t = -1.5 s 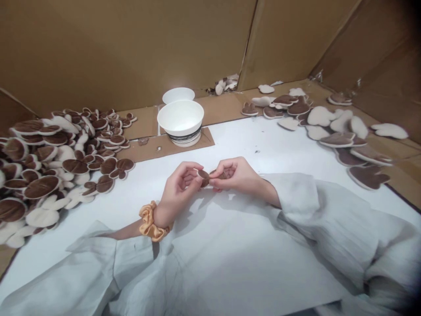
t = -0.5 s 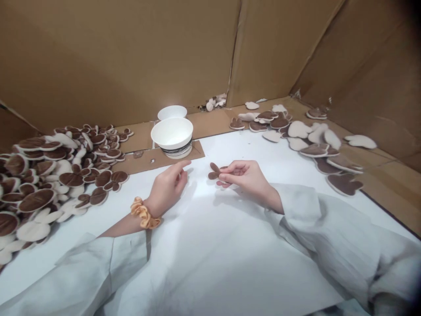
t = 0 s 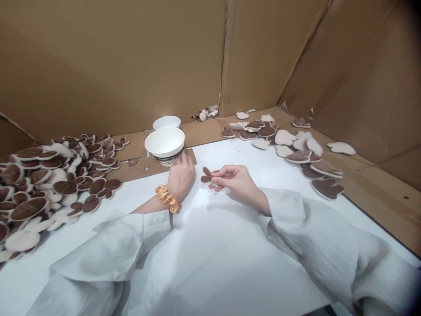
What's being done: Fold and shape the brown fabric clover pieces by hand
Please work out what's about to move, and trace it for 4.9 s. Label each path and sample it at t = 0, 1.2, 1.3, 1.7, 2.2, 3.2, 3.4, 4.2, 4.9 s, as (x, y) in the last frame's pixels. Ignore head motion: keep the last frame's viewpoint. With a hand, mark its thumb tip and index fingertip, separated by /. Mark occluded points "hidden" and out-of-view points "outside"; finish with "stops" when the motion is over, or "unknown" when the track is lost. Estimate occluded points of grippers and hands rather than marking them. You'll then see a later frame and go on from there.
brown and white bunny-shaped fabric piece: (209, 176) (179, 171) (176, 171) (170, 174) (168, 188) (168, 178) (168, 179) (167, 180) (165, 195)
large white bowl: (165, 144) (166, 161) stops
left hand: (187, 165)/(189, 165) (176, 182)/(177, 187) (173, 185)/(175, 189) (166, 189)/(169, 190) (166, 181)/(169, 183) (167, 201)/(171, 201) (171, 206)/(176, 207) (172, 191)/(173, 197) (164, 191)/(168, 196)
right hand: (211, 181)/(215, 179) (181, 176)/(186, 174) (177, 175)/(182, 173) (170, 177)/(176, 176) (172, 190)/(174, 190) (171, 184)/(176, 183) (171, 185)/(176, 184) (170, 185)/(174, 184) (173, 195)/(172, 198)

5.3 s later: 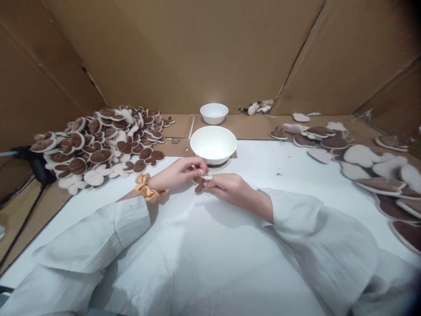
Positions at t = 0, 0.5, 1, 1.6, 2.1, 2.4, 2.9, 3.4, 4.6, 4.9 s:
brown and white bunny-shaped fabric piece: (201, 183) (208, 164) (214, 163) (206, 183) (204, 181) (210, 168) (205, 193) (202, 189) (206, 176) (210, 189)
left hand: (207, 172)/(204, 176) (210, 175)/(213, 174) (204, 185)/(207, 190) (198, 174)/(203, 180) (201, 180)/(202, 184) (206, 183)/(206, 187) (200, 187)/(200, 194) (208, 186)/(202, 186) (202, 190)/(206, 193) (202, 188)/(202, 192)
right hand: (208, 188)/(204, 193) (214, 172)/(215, 174) (216, 167)/(217, 170) (212, 182)/(209, 186) (210, 187)/(212, 192) (213, 174)/(216, 176) (208, 193)/(205, 200) (207, 191)/(211, 198) (209, 181)/(208, 185) (207, 189)/(208, 197)

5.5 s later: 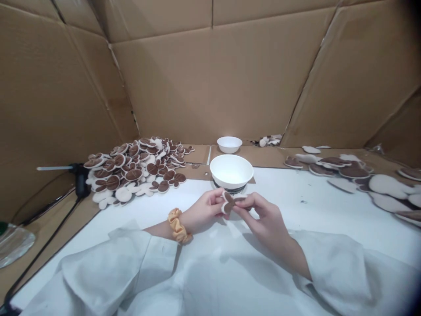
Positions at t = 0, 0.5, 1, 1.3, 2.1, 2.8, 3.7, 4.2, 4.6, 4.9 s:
brown and white bunny-shaped fabric piece: (229, 204) (234, 196) (231, 200) (243, 214) (227, 220) (231, 201) (231, 201) (224, 216) (227, 220) (223, 222)
left hand: (236, 206)/(229, 206) (236, 208)/(233, 211) (227, 215)/(232, 218) (232, 211)/(232, 215) (231, 208)/(228, 210) (231, 209)/(225, 216) (229, 215)/(226, 214) (222, 210)/(220, 216) (231, 213)/(224, 220) (231, 220)/(226, 221)
right hand: (235, 209)/(239, 213) (236, 201)/(240, 204) (235, 206)/(237, 211) (234, 213)/(241, 222) (232, 220)/(238, 226) (236, 205)/(238, 209) (234, 205)/(234, 207) (227, 218)/(227, 217) (226, 227)/(219, 211) (223, 227)/(224, 220)

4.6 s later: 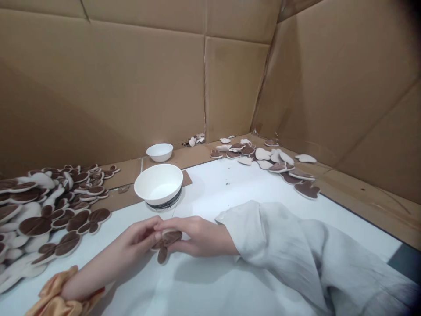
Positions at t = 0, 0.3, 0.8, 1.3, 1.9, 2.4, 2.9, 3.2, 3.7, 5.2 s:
brown and white bunny-shaped fabric piece: (166, 242) (162, 248) (171, 224) (182, 208) (195, 200) (192, 197) (204, 195) (205, 193) (205, 194) (198, 191)
large white bowl: (159, 184) (159, 184) (159, 184) (159, 184) (159, 184) (159, 184) (159, 184) (159, 184) (159, 184) (156, 174)
left hand: (168, 233)/(164, 244) (169, 242)/(166, 244) (177, 222)/(174, 229) (185, 212)/(184, 216) (185, 208)/(187, 213) (184, 213)/(180, 203) (196, 205)/(199, 199) (191, 203)/(197, 203) (190, 208)/(198, 209) (155, 197)/(162, 183)
right hand: (168, 251)/(155, 237) (164, 254)/(165, 244) (177, 229)/(181, 228) (183, 213)/(192, 208) (193, 201)/(199, 198) (190, 204)/(195, 196) (200, 200)/(208, 191) (200, 197)/(204, 187) (201, 197)/(208, 203) (196, 198)/(200, 195)

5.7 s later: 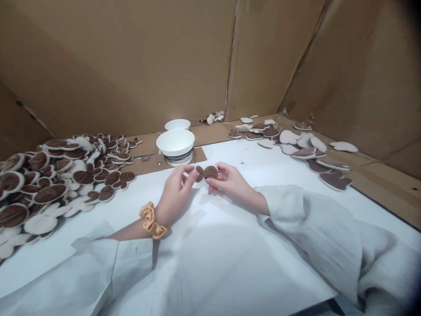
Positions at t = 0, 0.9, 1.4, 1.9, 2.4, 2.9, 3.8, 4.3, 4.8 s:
brown and white bunny-shaped fabric piece: (208, 173) (207, 179) (204, 177) (204, 179) (205, 182) (207, 185) (204, 179) (207, 174) (203, 177)
left hand: (194, 172)/(195, 170) (203, 177)/(203, 178) (201, 177)/(199, 180) (200, 178)/(198, 183) (201, 179)/(199, 187) (203, 181)/(202, 186) (200, 177)/(199, 182) (198, 179)/(195, 167) (197, 181)/(191, 166)
right hand: (204, 180)/(210, 175) (206, 173)/(211, 180) (201, 186)/(199, 181) (203, 189)/(201, 187) (203, 192)/(202, 194) (206, 174)/(211, 187) (206, 187)/(201, 173) (208, 185)/(205, 170) (208, 181)/(203, 168)

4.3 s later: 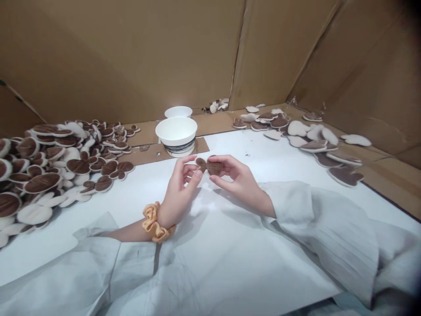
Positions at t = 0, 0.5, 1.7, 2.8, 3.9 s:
brown and white bunny-shaped fabric piece: (210, 167) (207, 170) (203, 180) (204, 178) (206, 173)
left hand: (202, 171)/(198, 159) (200, 174)/(193, 158) (199, 175)/(194, 165) (204, 179)/(205, 175) (200, 176)/(198, 160)

